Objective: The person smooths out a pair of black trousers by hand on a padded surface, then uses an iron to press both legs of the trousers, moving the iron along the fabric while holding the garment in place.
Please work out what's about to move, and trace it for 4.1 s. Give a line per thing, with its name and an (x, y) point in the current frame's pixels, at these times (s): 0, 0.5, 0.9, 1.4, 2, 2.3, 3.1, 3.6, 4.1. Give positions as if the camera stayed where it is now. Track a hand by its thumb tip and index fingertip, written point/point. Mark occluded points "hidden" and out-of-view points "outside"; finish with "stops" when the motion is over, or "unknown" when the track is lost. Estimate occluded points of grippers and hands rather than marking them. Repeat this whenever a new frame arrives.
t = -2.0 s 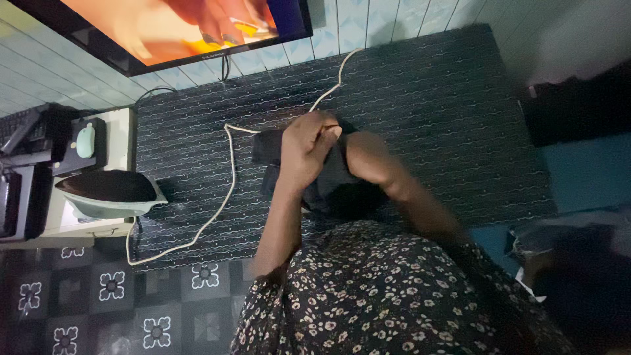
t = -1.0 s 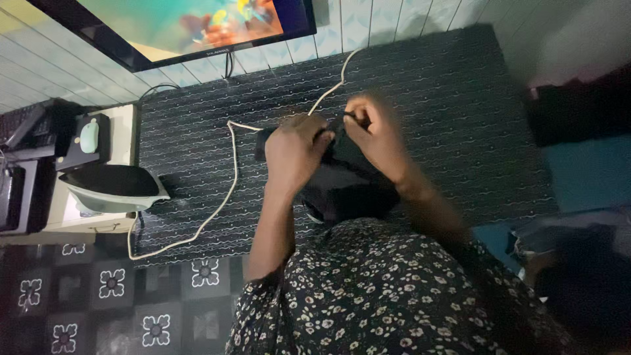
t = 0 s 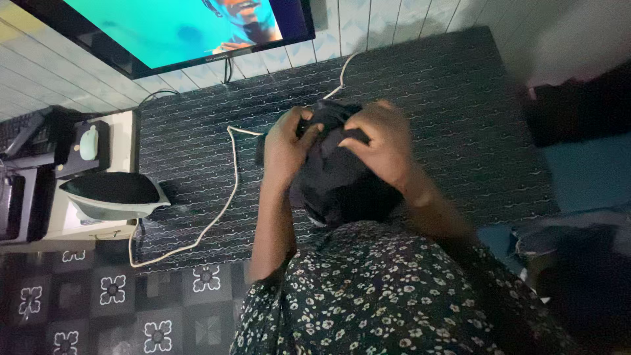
black trousers: (337, 174) (347, 169) (348, 171) (336, 177) (346, 184) (345, 168) (343, 169) (331, 183) (342, 163)
left hand: (321, 126)/(309, 117) (316, 136)/(303, 112) (312, 132)/(308, 126) (310, 128)/(307, 121) (340, 154)/(338, 144) (309, 147)/(307, 137) (291, 133)/(281, 143) (318, 128)/(305, 136) (314, 123)/(314, 115)
right hand: (338, 144)/(346, 130) (362, 143)/(377, 133) (362, 130)/(351, 127) (347, 147)/(340, 141) (339, 144)/(330, 138) (351, 125)/(351, 115) (353, 119)/(361, 112) (342, 164)/(341, 163) (338, 146)/(333, 134)

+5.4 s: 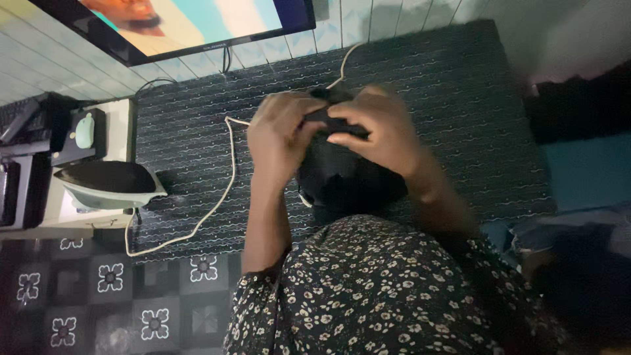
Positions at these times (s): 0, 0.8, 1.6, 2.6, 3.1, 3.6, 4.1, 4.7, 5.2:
black trousers: (343, 170) (331, 180) (341, 144) (340, 177) (332, 151) (331, 172) (331, 172) (316, 168) (324, 181)
left hand: (327, 119)/(319, 99) (298, 121)/(291, 112) (302, 121)/(295, 120) (322, 130)/(312, 139) (282, 129)/(280, 134) (324, 136)/(303, 121) (317, 136)/(308, 121) (261, 116)/(257, 115) (301, 125)/(295, 121)
right hand: (328, 143)/(334, 116) (316, 152)/(312, 116) (357, 104)/(370, 103) (332, 139)/(341, 139) (342, 119)/(348, 107) (321, 147)/(334, 127) (317, 143)/(331, 126) (321, 151)/(317, 143) (315, 134)/(315, 128)

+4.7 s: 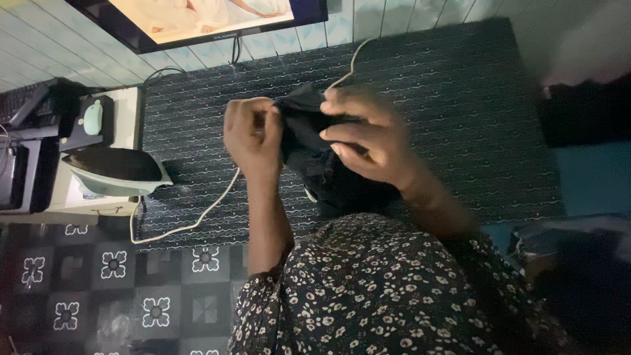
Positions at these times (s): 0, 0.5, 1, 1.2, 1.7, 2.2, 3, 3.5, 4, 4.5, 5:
black trousers: (325, 162) (333, 175) (336, 177) (340, 178) (352, 147) (346, 156) (339, 166) (347, 180) (350, 160) (348, 165) (352, 149)
left hand: (272, 106)/(268, 105) (313, 117)/(307, 113) (315, 120)/(310, 115) (324, 125)/(321, 118) (310, 110)/(303, 114) (320, 113)/(307, 100) (305, 111)/(290, 109) (344, 135)/(334, 120) (319, 137)/(315, 111) (307, 137)/(314, 116) (313, 146)/(300, 122)
right hand: (332, 145)/(329, 136) (326, 127)/(326, 121) (331, 143)/(336, 139) (321, 150)/(322, 139) (378, 114)/(380, 113) (356, 134)/(358, 118) (342, 167)/(358, 160) (339, 152)/(340, 146) (360, 127)/(351, 123) (349, 148)/(343, 123) (371, 124)/(400, 113)

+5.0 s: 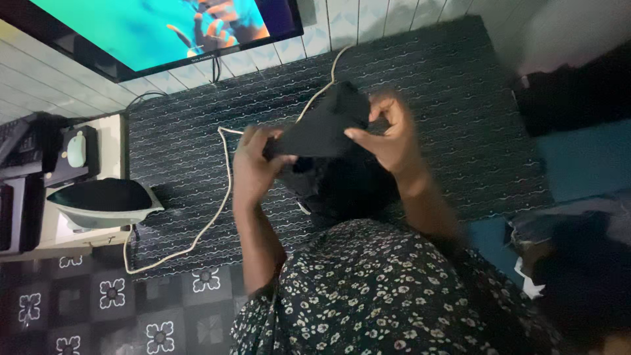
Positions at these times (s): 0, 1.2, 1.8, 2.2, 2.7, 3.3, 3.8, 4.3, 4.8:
black trousers: (333, 158) (323, 188) (327, 172) (326, 182) (324, 174) (333, 167) (335, 160) (338, 164) (328, 174)
left hand: (295, 159)/(280, 137) (304, 137)/(296, 128) (302, 146)/(284, 125) (296, 141)/(287, 134) (284, 149)/(267, 143) (269, 142)/(268, 146) (268, 129)/(260, 129) (324, 149)/(310, 136) (295, 126)/(285, 119)
right hand: (348, 132)/(374, 119) (327, 156)/(321, 145) (333, 141)/(336, 118) (314, 160)/(330, 123) (331, 164)/(327, 116) (360, 136)/(360, 115) (379, 112)/(390, 101) (366, 124)/(372, 88) (324, 138)/(322, 117)

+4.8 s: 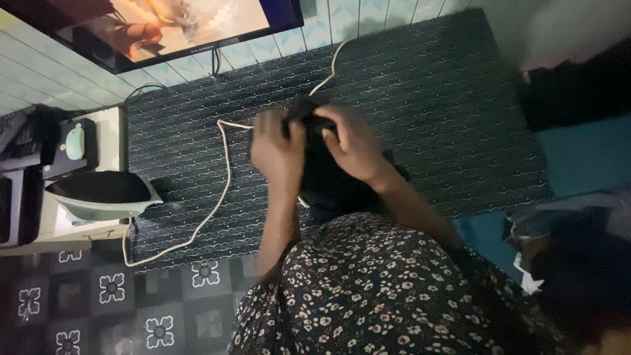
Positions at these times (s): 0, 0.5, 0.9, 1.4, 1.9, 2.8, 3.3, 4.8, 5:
black trousers: (327, 168) (325, 175) (329, 178) (333, 158) (332, 155) (329, 166) (329, 167) (317, 165) (317, 145)
left hand: (293, 118)/(283, 111) (294, 118)/(289, 114) (342, 142)/(329, 125) (295, 129)/(286, 124) (283, 132)/(270, 119) (299, 134)/(291, 127) (294, 136)/(286, 130) (285, 139)/(276, 139) (271, 126)/(262, 131)
right hand: (323, 131)/(321, 109) (320, 139)/(314, 130) (326, 143)/(319, 134) (338, 133)/(341, 106) (357, 116)/(379, 70) (324, 146)/(329, 113) (323, 145)/(336, 137) (340, 137)/(346, 124) (332, 126)/(339, 89)

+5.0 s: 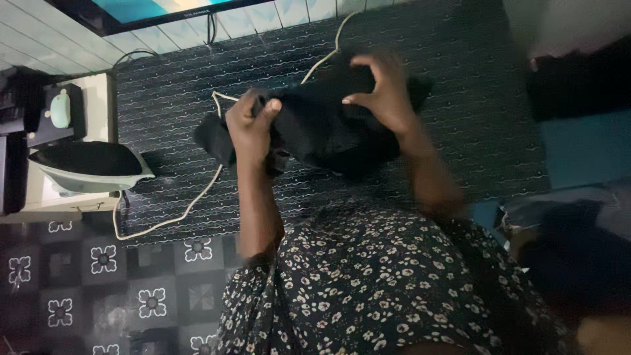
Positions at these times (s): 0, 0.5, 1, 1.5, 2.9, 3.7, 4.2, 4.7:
black trousers: (325, 124) (289, 120) (305, 119) (325, 115) (324, 132) (314, 142) (323, 148) (317, 164)
left hand: (279, 101)/(269, 105) (208, 108)/(216, 100) (335, 132)/(330, 120) (298, 114)/(288, 105) (294, 132)/(292, 117) (308, 109)/(298, 103) (307, 117)/(289, 111) (336, 140)/(323, 127)
right hand: (342, 105)/(352, 64) (336, 106)/(361, 64) (352, 91)/(357, 79) (378, 80)/(398, 73) (359, 88)/(356, 75) (330, 132)/(341, 116) (347, 99)/(338, 107) (319, 134)/(311, 126)

